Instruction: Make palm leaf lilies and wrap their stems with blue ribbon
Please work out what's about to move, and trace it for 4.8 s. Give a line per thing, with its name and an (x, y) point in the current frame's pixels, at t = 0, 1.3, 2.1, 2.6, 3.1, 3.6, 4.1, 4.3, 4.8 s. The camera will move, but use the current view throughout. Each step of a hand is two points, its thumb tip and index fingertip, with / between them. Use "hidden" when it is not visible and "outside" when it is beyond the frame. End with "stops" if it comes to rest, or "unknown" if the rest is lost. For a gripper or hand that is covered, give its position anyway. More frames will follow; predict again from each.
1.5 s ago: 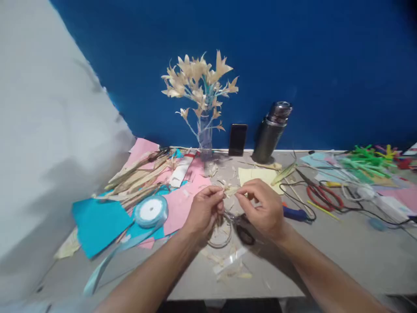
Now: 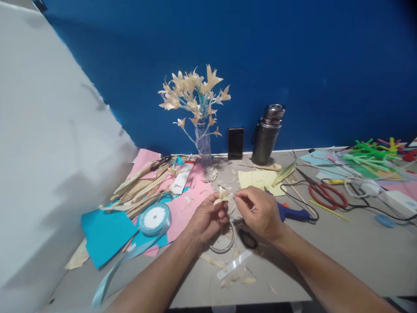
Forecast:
small palm leaf lily: (223, 196) (227, 196) (228, 193) (242, 176) (246, 177) (224, 184) (218, 186) (220, 192) (225, 198)
black-handled scissors: (244, 234) (244, 234) (244, 234) (244, 234) (244, 234) (242, 229) (252, 227) (257, 235) (251, 236)
blue hot glue gun: (290, 213) (290, 213) (290, 213) (285, 209) (290, 209) (278, 225) stops
left hand: (225, 203)/(221, 200) (226, 199)/(222, 201) (229, 190)/(222, 192) (245, 180)/(237, 179) (249, 182)/(240, 181) (229, 188)/(220, 187) (218, 190)/(213, 189) (221, 194)/(216, 191) (229, 199)/(224, 196)
right hand: (238, 196)/(236, 202) (234, 200)/(236, 207) (239, 206)/(235, 205) (288, 219)/(282, 205) (286, 212)/(278, 205) (249, 233)/(254, 227) (264, 238)/(264, 239) (262, 255)/(260, 251) (249, 257)/(256, 251)

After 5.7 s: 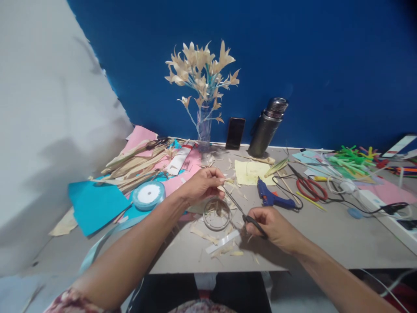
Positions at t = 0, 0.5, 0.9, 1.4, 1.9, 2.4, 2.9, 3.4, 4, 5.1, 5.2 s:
small palm leaf lily: (223, 183) (221, 173) (221, 175) (223, 179) (229, 177) (228, 181) (233, 173) (240, 159) (243, 152) (249, 161) (248, 161)
black-handled scissors: (245, 217) (238, 209) (233, 211) (237, 210) stops
blue hot glue gun: (268, 196) (268, 196) (268, 196) (268, 196) (268, 196) (268, 196) (274, 193) (277, 192) (313, 176) (290, 181) (291, 181)
left hand: (230, 182)/(222, 180) (223, 172)/(216, 171) (222, 172)/(216, 173) (225, 177)/(220, 177) (227, 178)/(223, 178) (228, 183)/(223, 182) (235, 175)/(228, 172) (244, 159)/(236, 157) (246, 155)/(238, 155) (251, 165)/(245, 165) (250, 165)/(245, 165)
right hand: (242, 229)/(250, 231) (245, 220)/(248, 219) (243, 219)/(244, 217) (227, 183)/(227, 187) (238, 183)/(238, 188) (230, 185)/(233, 193) (255, 184)/(255, 186) (277, 200)/(272, 193) (297, 181)/(282, 179) (283, 189)/(269, 193) (284, 189)/(270, 193)

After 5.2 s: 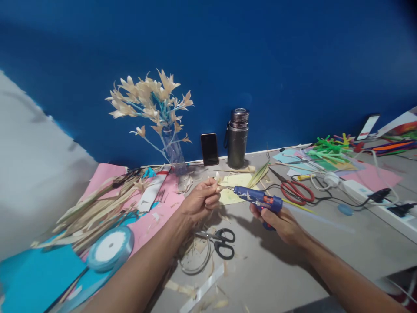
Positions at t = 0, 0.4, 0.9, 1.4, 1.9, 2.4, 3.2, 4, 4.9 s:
small palm leaf lily: (218, 183) (220, 184) (219, 184) (213, 179) (218, 177) (232, 184) (241, 183) (238, 186) (235, 213)
blue hot glue gun: (261, 201) (260, 202) (259, 203) (255, 206) (247, 213) (245, 219) stops
left hand: (220, 187)/(216, 188) (221, 189)/(217, 188) (221, 188)/(216, 188) (217, 186)/(211, 186) (221, 184)/(214, 185) (234, 188)/(226, 191) (243, 198)/(239, 196) (239, 195)/(236, 196) (236, 224)/(232, 215)
right hand: (260, 209)/(250, 213) (258, 211)/(249, 213) (257, 215)/(251, 213) (250, 217)/(252, 218) (257, 212)/(253, 211) (240, 193)/(238, 196) (248, 189)/(247, 190) (242, 191)/(241, 194) (262, 227)/(261, 230)

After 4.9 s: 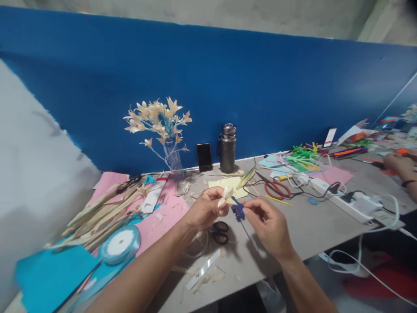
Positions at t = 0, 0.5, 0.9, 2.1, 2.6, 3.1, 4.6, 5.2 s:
small palm leaf lily: (227, 197) (201, 209) (210, 222) (209, 217) (213, 226) (200, 222) (189, 201) (186, 199)
left hand: (227, 203)/(225, 200) (203, 215)/(199, 216) (208, 223)/(206, 225) (208, 224)/(208, 226) (211, 228)/(214, 230) (202, 224)/(203, 226) (189, 206)/(186, 206) (184, 202)/(182, 202)
right hand: (245, 208)/(245, 210) (257, 226)/(258, 229) (205, 228)/(211, 222) (211, 227)/(212, 219) (213, 227)/(214, 228) (226, 227)/(225, 228) (234, 208)/(237, 225) (214, 207)/(214, 211)

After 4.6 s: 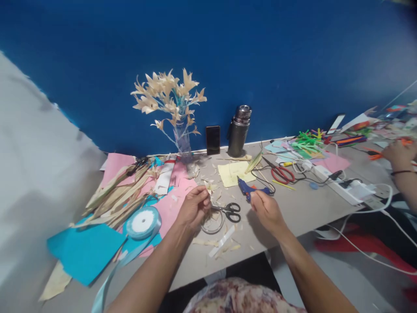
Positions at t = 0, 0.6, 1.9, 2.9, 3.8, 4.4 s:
small palm leaf lily: (209, 187) (205, 185) (210, 189) (215, 192) (217, 192) (212, 193)
left hand: (210, 192)/(206, 191) (205, 188)/(200, 188) (211, 192)/(208, 194) (214, 196)/(210, 194) (216, 194)/(216, 194) (214, 198)/(209, 196)
right hand: (252, 194)/(254, 208) (228, 191)/(227, 194) (213, 194)/(217, 196) (232, 190)/(235, 191) (225, 191)/(222, 195) (229, 189)/(228, 190)

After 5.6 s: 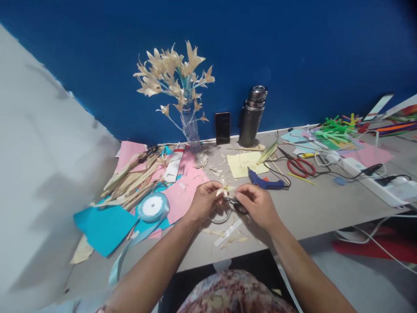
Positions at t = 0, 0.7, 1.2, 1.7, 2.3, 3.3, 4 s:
small palm leaf lily: (225, 190) (224, 188) (232, 191) (232, 189) (227, 186) (235, 160) (241, 165)
blue hot glue gun: (261, 182) (261, 182) (261, 182) (261, 182) (259, 183) (280, 172) (258, 184)
left hand: (228, 191)/(223, 191) (226, 194)/(223, 194) (230, 195)/(229, 196) (232, 194)/(231, 194) (226, 190)/(223, 188) (240, 164)/(235, 163) (240, 166)/(240, 168)
right hand: (236, 193)/(235, 196) (277, 214)/(275, 214) (260, 211)/(258, 210) (249, 194)/(246, 195) (268, 189)/(265, 187) (283, 181)/(278, 170) (260, 190)/(257, 189)

